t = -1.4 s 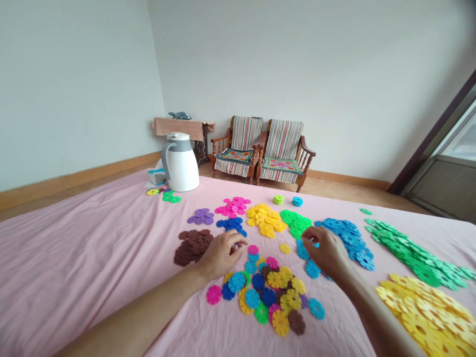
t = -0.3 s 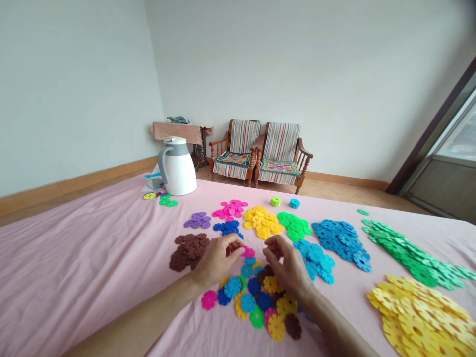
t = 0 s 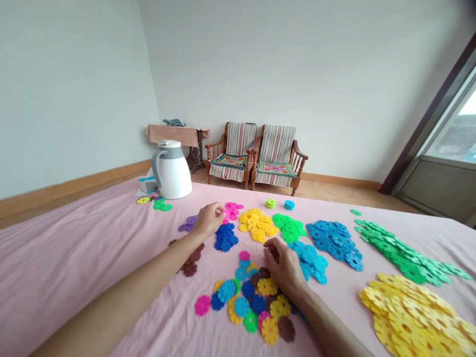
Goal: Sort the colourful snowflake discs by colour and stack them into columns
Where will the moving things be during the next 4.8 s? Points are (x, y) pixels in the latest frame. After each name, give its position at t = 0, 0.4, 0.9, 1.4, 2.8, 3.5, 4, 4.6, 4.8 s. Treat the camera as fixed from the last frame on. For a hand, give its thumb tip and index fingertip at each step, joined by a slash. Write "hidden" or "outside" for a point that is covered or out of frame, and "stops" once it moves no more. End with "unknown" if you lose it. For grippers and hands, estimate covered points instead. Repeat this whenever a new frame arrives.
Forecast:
pink snowflake disc: (220, 211) (223, 211) (224, 215) (230, 214) hidden hidden hidden hidden hidden
pink snowflake disc: (244, 256) (244, 256) (244, 256) (244, 256) (219, 210) hidden hidden hidden hidden
pink snowflake disc: (202, 305) (202, 305) (202, 305) (202, 305) (202, 305) (204, 301) (219, 208) hidden hidden
left hand: (223, 215)/(225, 214) (217, 217)/(223, 220) (220, 219)/(228, 222) (228, 217)/(234, 218) (222, 219)/(223, 216) (206, 304)/(209, 297) (221, 211)/(221, 209) outside/(286, 311) (269, 345)/(282, 292)
right hand: (268, 250)/(266, 251) (268, 252)/(264, 251) (268, 253)/(264, 252) (268, 253)/(262, 255) (268, 253)/(263, 255) (267, 254)/(262, 255) (267, 254)/(262, 256) (283, 235)/(281, 237) (288, 233)/(284, 234)

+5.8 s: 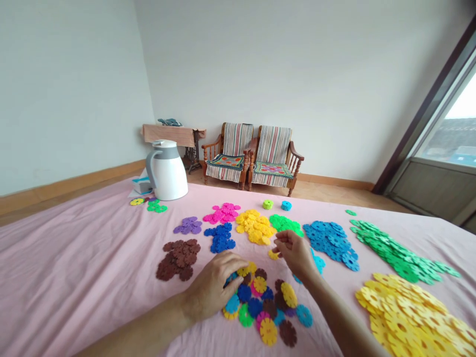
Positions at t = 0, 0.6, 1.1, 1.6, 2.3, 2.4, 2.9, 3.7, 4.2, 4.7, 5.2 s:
yellow snowflake disc: (243, 271) (243, 271) (243, 271) (243, 271) (246, 268) (244, 268) (259, 251) hidden hidden hidden hidden
yellow snowflake disc: (260, 284) (260, 284) (260, 284) (260, 284) (260, 284) (260, 284) (260, 284) (253, 270) (258, 254) hidden hidden
left hand: (244, 279)/(254, 269) (243, 280)/(251, 275) (238, 278)/(248, 271) (240, 277)/(247, 275) (230, 272)/(242, 249) (229, 273)/(242, 250) (235, 274)/(244, 269) (239, 276)/(248, 274) stops
right hand: (277, 242)/(275, 241) (275, 254)/(275, 255) (255, 269)/(244, 264) (260, 269)/(257, 263) (247, 274)/(238, 265) (245, 277)/(236, 271) (264, 251)/(261, 247) (263, 275)/(254, 270) (265, 255)/(263, 251) (264, 258)/(261, 257) (272, 298)/(264, 287)

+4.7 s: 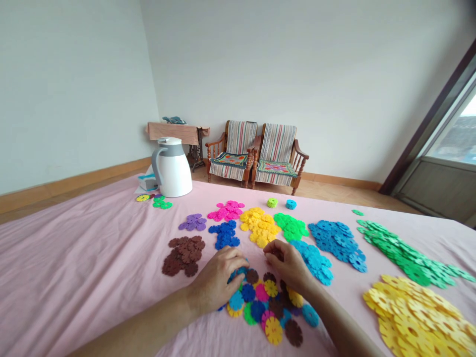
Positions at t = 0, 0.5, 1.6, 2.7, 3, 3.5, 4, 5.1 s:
yellow snowflake disc: (296, 297) (296, 297) (289, 286) hidden hidden hidden hidden hidden
yellow snowflake disc: hidden hidden hidden (283, 282) (276, 258) hidden hidden hidden
brown snowflake disc: hidden hidden hidden (287, 287) (287, 287) (285, 286) (255, 270) (193, 241)
left hand: (243, 274)/(253, 271) (243, 275)/(253, 271) (244, 275)/(253, 271) (245, 274)/(253, 271) (245, 275)/(253, 271) (245, 275)/(253, 271) (254, 278)/(256, 268) (194, 237)/(197, 242)
right hand: (269, 256)/(266, 255) (277, 296)/(269, 285) (300, 295)/(290, 286) (287, 280)/(285, 276) (281, 255)/(282, 255) (294, 291)/(287, 283) (264, 273)/(264, 270) (273, 252)/(270, 254)

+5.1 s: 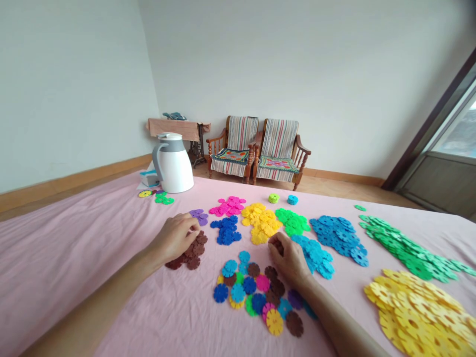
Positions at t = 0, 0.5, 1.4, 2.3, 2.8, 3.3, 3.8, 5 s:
light blue snowflake disc: (231, 266) (231, 265) (241, 260) (296, 250) hidden hidden hidden hidden
light blue snowflake disc: (227, 272) (227, 272) (227, 272) (224, 267) (226, 259) (242, 261) (294, 259) hidden
left hand: (195, 232)/(198, 236) (233, 275)/(240, 268) (237, 260)/(240, 261) (228, 274)/(228, 271) (228, 260)/(233, 264) (237, 264)/(245, 252) (236, 258)/(242, 255) (234, 258)/(240, 259)
right hand: (274, 246)/(271, 248) (274, 247)/(271, 250) (247, 266)/(245, 264) (286, 246)/(283, 251) (259, 273)/(252, 270) (250, 265)/(248, 266) (294, 251)/(294, 259) (300, 237)/(288, 236)

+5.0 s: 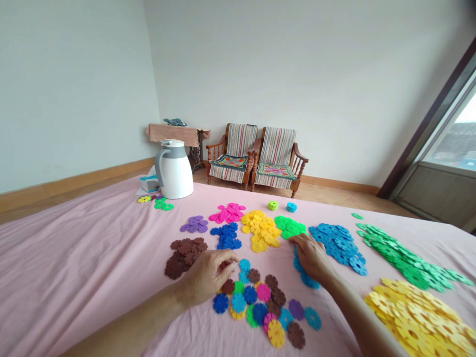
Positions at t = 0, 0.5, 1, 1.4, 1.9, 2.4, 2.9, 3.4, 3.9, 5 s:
brown snowflake disc: (254, 276) (254, 276) (255, 274) (258, 271) (260, 263) (234, 257) (204, 245) hidden hidden hidden
brown snowflake disc: (271, 282) (271, 282) hidden hidden hidden hidden hidden hidden (274, 283) (264, 271)
left hand: (235, 265)/(241, 267) (233, 264)/(240, 266) (231, 264)/(239, 265) (233, 263)/(239, 266) (234, 263)/(240, 265) (231, 255)/(235, 257) (199, 243)/(200, 248) (220, 259)/(225, 263) (228, 268)/(231, 277) (232, 267)/(235, 272)
right hand: (300, 245)/(288, 243) (279, 255)/(273, 256) (261, 279)/(256, 275) (266, 272)/(265, 274) (265, 264)/(265, 266) (255, 270)/(252, 274) (262, 264)/(258, 271) (269, 272)/(263, 271) (284, 284)/(279, 282) (270, 273)/(268, 275)

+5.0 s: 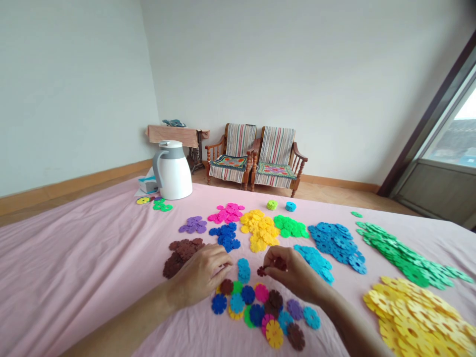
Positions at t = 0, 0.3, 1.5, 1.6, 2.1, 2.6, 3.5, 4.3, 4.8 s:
brown snowflake disc: (263, 271) (242, 277) hidden hidden hidden hidden hidden hidden hidden
light blue snowflake disc: (242, 264) (242, 264) (242, 264) (243, 267) (281, 258) hidden hidden hidden hidden
light blue snowflake disc: (244, 270) (244, 270) (244, 270) (244, 270) (244, 270) (244, 270) (257, 267) hidden hidden
light blue snowflake disc: (243, 277) (243, 277) (243, 277) (243, 277) (243, 277) (243, 277) (243, 277) (244, 274) (273, 261)
left hand: (230, 268)/(234, 272) (236, 275)/(237, 272) (223, 256)/(225, 263) (226, 263)/(225, 271) (227, 265)/(224, 275) stops
right hand: (268, 273)/(266, 275) (251, 282)/(249, 282) (245, 280)/(235, 260) (247, 280)/(237, 265) (274, 261)/(267, 260) (264, 265)/(253, 259) (259, 268)/(256, 268) (252, 279)/(238, 271) (277, 257)/(273, 261)

